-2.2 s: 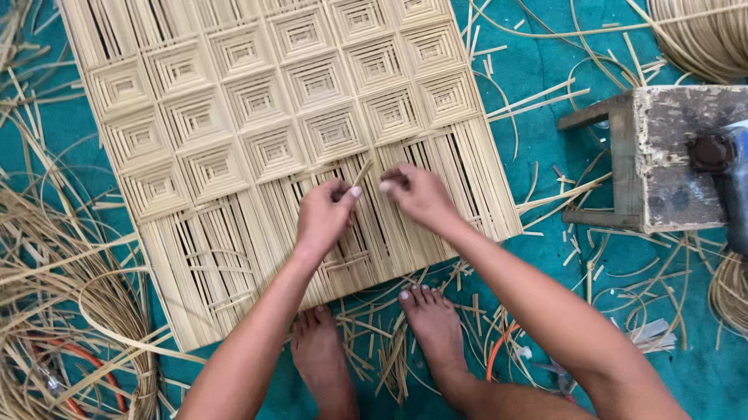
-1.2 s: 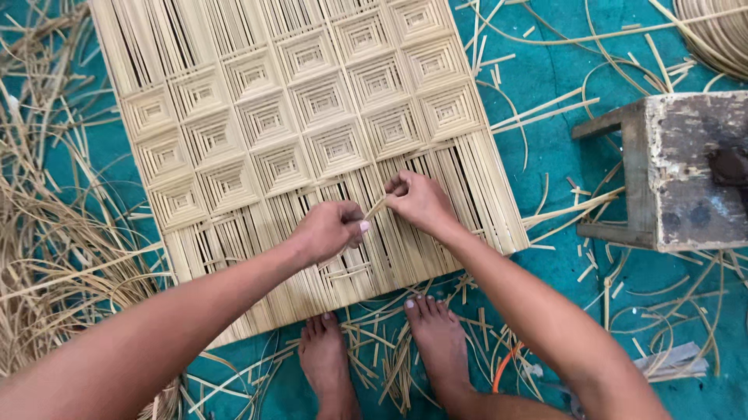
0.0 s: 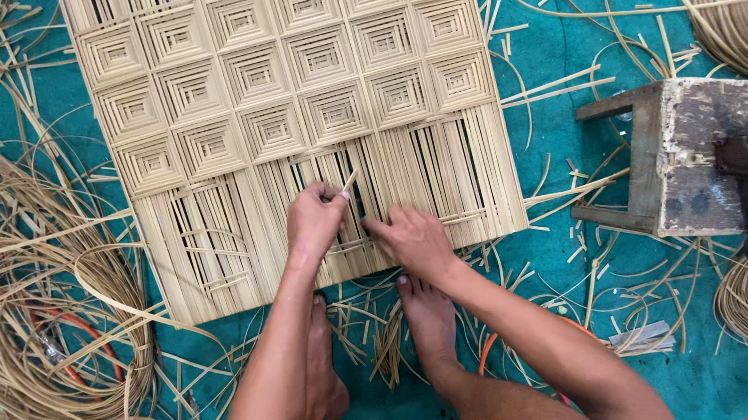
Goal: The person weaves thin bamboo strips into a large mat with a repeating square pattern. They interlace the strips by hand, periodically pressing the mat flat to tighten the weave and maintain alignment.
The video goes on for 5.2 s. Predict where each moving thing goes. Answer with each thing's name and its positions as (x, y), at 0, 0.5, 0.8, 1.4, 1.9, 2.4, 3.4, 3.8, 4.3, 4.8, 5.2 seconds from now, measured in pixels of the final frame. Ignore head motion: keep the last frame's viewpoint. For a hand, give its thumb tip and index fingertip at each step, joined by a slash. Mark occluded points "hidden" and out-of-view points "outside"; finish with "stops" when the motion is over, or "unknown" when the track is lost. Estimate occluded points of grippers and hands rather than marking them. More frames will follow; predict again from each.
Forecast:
thin bamboo strip: (349, 182) (364, 193) (361, 189) (365, 179) (433, 184) (477, 174) (476, 170) (489, 144) (484, 157) (485, 154) (491, 158)
left hand: (343, 196)/(342, 202) (368, 199)/(367, 202) (360, 198)/(362, 188) (361, 189)/(362, 167) (377, 185)/(382, 158) (458, 181)/(460, 181) (464, 174)/(458, 169) (469, 160)/(478, 160) (471, 161)/(468, 169) (470, 164)/(466, 154) (471, 165)/(473, 159)
right hand: (377, 229)/(369, 224) (393, 222)/(393, 216) (425, 185)/(426, 178) (414, 173)/(406, 169) (432, 195)/(424, 190) (476, 173)/(471, 161) (475, 168)/(473, 159) (490, 182)/(483, 173) (478, 190)/(473, 177) (508, 177)/(506, 162) (505, 172)/(512, 160)

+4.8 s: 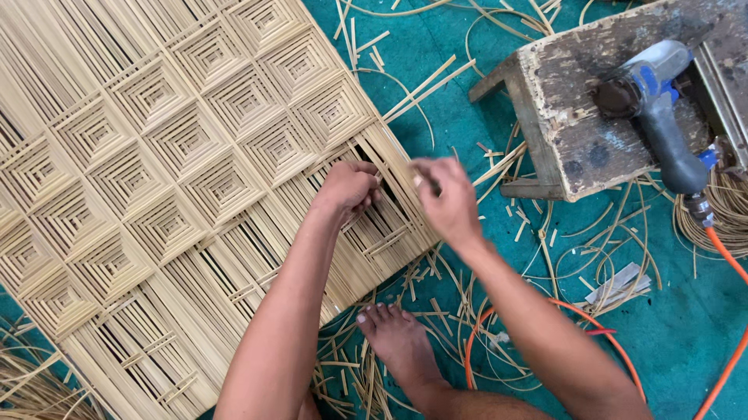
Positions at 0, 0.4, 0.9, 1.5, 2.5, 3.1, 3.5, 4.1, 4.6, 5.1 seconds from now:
thin bamboo strip: (378, 176) (382, 180) (383, 173) (406, 177) (205, 339) (205, 339) (205, 281) (214, 248) (233, 234) (233, 234)
left hand: (379, 184)/(376, 173) (378, 185)/(382, 176) (380, 177)/(384, 173) (384, 174)/(381, 165) (57, 413)/(64, 392) (98, 419)/(96, 408) (51, 363)/(48, 369) (229, 288)/(212, 266) (246, 302)/(223, 275) (278, 354)/(252, 326)
right hand: (414, 187)/(407, 173) (414, 180)/(416, 166) (411, 180)/(412, 171) (415, 180)/(412, 171) (426, 158)/(412, 148) (430, 174)/(434, 172) (396, 116)/(407, 117) (313, 214)/(301, 193) (326, 225)/(313, 203) (352, 276)/(335, 265)

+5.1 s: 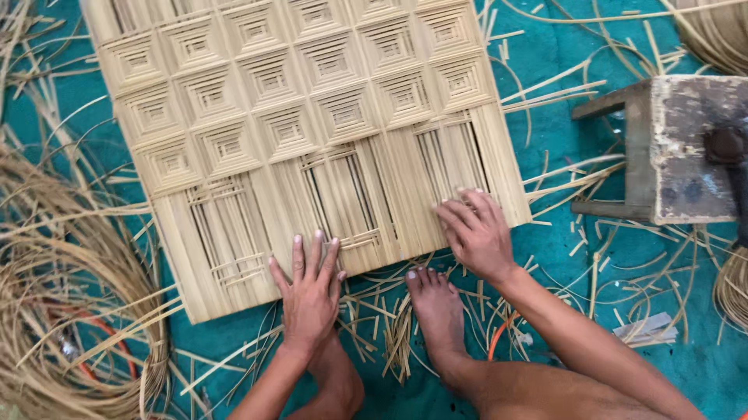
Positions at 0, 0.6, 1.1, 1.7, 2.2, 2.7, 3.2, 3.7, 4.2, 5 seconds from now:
coiled bundle of bamboo strips: (82, 280) (82, 280) (82, 280) (57, 287) outside (47, 311) (20, 326) (16, 326) outside outside
thin bamboo strip: hidden hidden hidden hidden hidden hidden (103, 265) (178, 278) (266, 264) (99, 363)
left hand: (343, 272)/(332, 238) (251, 288)/(223, 267) (326, 275)/(311, 241) (162, 330)/(149, 337) outside (98, 320)/(98, 314) (116, 312)/(117, 305) (121, 345)/(107, 347) (239, 317)/(252, 320) outside
right hand: (440, 222)/(431, 206) (377, 243)/(364, 222) (481, 220)/(476, 202) (425, 282)/(427, 267) (117, 335)/(77, 322) (90, 285)/(97, 278) (97, 294)/(111, 287) (182, 227)/(186, 227) (312, 95)/(316, 97) (230, 303)/(244, 303)

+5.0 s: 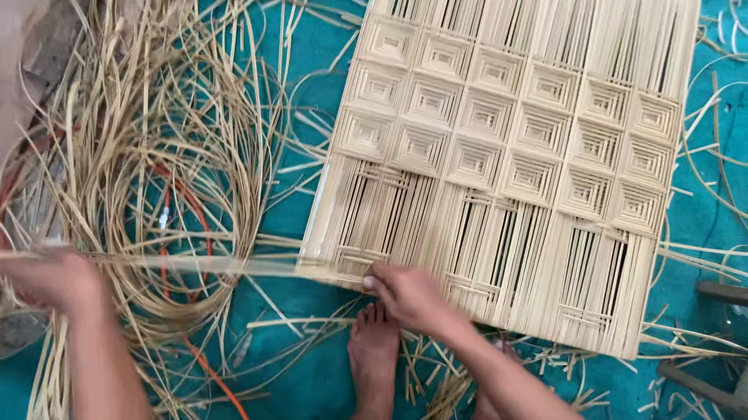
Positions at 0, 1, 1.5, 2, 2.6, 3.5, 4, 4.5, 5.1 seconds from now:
thin bamboo strip: (222, 266) (366, 270) (335, 265) (293, 208) (310, 194) (320, 182) (321, 180) (334, 211) (366, 191)
left hand: (51, 234)/(18, 234) (351, 285)/(359, 278) (338, 272)/(337, 270) (290, 219)/(294, 214) (306, 199)/(309, 203) (323, 198)/(319, 196) (319, 197)/(320, 184) (318, 199)/(313, 187) (362, 201)/(361, 206)
right hand: (368, 281)/(374, 287) (384, 266)/(375, 261) (346, 266)/(344, 264) (350, 210)/(343, 200) (350, 194)/(346, 191) (346, 199)/(340, 192) (346, 201)/(340, 193) (340, 211)/(340, 213) (372, 204)/(383, 197)

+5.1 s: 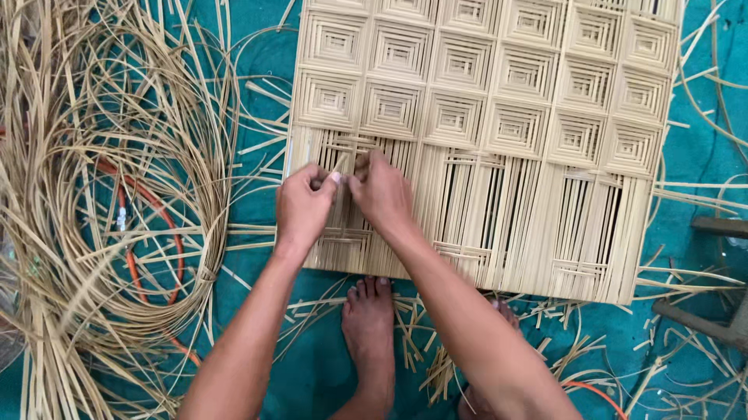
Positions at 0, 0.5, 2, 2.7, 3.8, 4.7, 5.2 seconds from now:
thin bamboo strip: (340, 167) (350, 180) (380, 183) (389, 187) (431, 187) (469, 179) (462, 184)
left hand: (336, 178)/(336, 184) (346, 187)/(346, 183) (369, 193)/(368, 199) (386, 190)/(393, 189) (390, 186)/(398, 185) (464, 196)/(463, 197) (456, 200)/(452, 199)
right hand: (348, 181)/(359, 171) (352, 175)/(360, 180) (395, 204)/(390, 204) (445, 191)/(449, 183) (437, 197)/(431, 191) (533, 207)/(528, 197) (468, 209)/(470, 202)

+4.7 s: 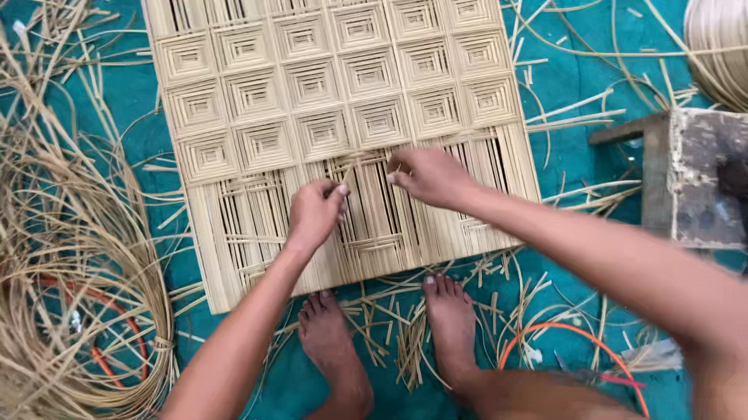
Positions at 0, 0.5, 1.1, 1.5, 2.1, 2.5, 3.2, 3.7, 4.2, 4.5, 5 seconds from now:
thin bamboo strip: (346, 177) (348, 183) (369, 191) (366, 177) (384, 163) (390, 176) (400, 180) (446, 173) (467, 158) (478, 165) (518, 171)
left hand: (345, 193)/(349, 194) (344, 199)/(345, 198) (366, 195)/(365, 194) (371, 194)/(371, 194) (380, 178)/(381, 182) (384, 188)/(382, 193) (403, 186)/(403, 176) (403, 176)/(409, 158) (468, 169)/(465, 159) (469, 171)/(470, 174) (509, 170)/(513, 166)
right hand: (392, 183)/(390, 175) (362, 202)/(366, 195) (375, 194)/(376, 171) (372, 183)/(376, 178) (417, 195)/(403, 184) (408, 197)/(397, 194) (450, 176)/(446, 167) (454, 176)/(448, 180) (479, 175)/(483, 165) (484, 169)/(486, 170) (522, 170)/(521, 165)

